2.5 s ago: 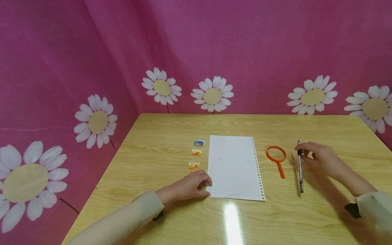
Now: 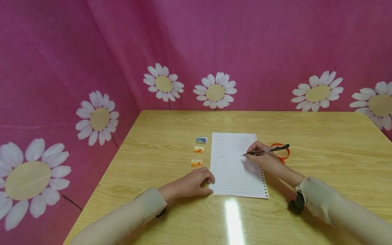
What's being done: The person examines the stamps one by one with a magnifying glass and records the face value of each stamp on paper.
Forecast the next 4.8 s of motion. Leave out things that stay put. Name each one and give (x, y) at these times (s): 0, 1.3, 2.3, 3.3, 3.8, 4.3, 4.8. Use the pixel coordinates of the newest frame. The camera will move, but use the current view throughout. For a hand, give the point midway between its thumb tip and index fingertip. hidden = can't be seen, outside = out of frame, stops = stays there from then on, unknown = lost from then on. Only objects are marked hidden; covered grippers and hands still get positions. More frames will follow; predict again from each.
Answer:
black ballpoint pen: (266, 150) (257, 150) stops

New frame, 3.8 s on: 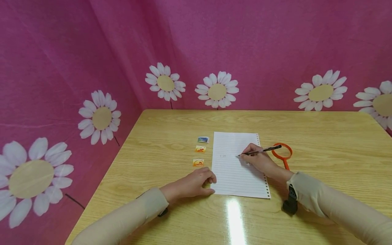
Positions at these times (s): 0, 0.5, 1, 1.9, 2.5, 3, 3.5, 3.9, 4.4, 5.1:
black ballpoint pen: (260, 151) (262, 150) (261, 151) (261, 150) (262, 150) (265, 149) (267, 151) (271, 152) (278, 154) (291, 154)
right hand: (242, 154) (244, 154) (243, 154) (244, 155) (243, 153) (244, 151) (246, 152) (249, 152) (255, 151) (266, 151)

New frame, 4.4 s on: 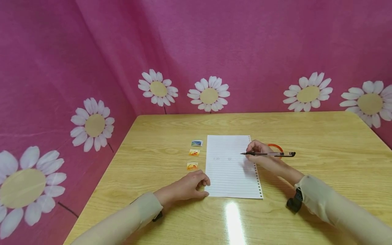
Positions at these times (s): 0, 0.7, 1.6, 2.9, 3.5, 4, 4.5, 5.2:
black ballpoint pen: (268, 154) (282, 154) (304, 154) hidden (331, 155) (325, 161) (315, 170) (312, 170)
right hand: (247, 152) (257, 151) (277, 152) unknown

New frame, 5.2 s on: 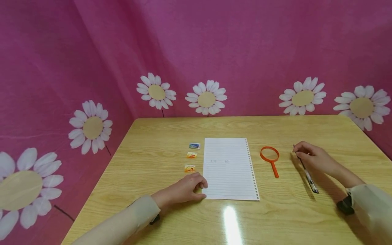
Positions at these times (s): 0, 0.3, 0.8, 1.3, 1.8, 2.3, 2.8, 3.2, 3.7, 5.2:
black ballpoint pen: (306, 171) (300, 171) (297, 172) (298, 169) stops
orange magnifying glass: (271, 159) (271, 159) (271, 159) (271, 159) (271, 159) (271, 159) (272, 159) (272, 158) (272, 157) (258, 148)
left hand: (208, 189) (208, 190) (208, 183) (198, 161) (193, 149) (193, 144) stops
right hand: (293, 150) (289, 151) (284, 154) (285, 154) (281, 159) (276, 167) (274, 167) (275, 167) (277, 165) (266, 155)

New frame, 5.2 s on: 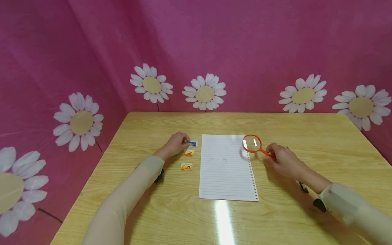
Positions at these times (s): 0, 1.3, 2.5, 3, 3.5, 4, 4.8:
orange magnifying glass: (257, 147) (242, 145) (229, 145) (224, 145) (218, 144) (212, 145) (206, 144)
right hand: (266, 154) (252, 150) (240, 148) (235, 148) (230, 147) (224, 146) (217, 145)

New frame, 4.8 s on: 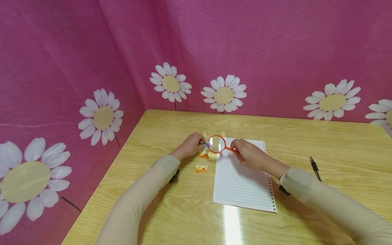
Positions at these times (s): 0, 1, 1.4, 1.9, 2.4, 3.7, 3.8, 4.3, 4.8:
orange magnifying glass: (222, 146) (221, 146) (221, 146) (221, 147) (223, 146) (237, 147) (239, 148) (248, 149) (256, 150)
right hand: (234, 149) (234, 149) (234, 149) (233, 149) (236, 149) (250, 151) (251, 151) (262, 154) (268, 155)

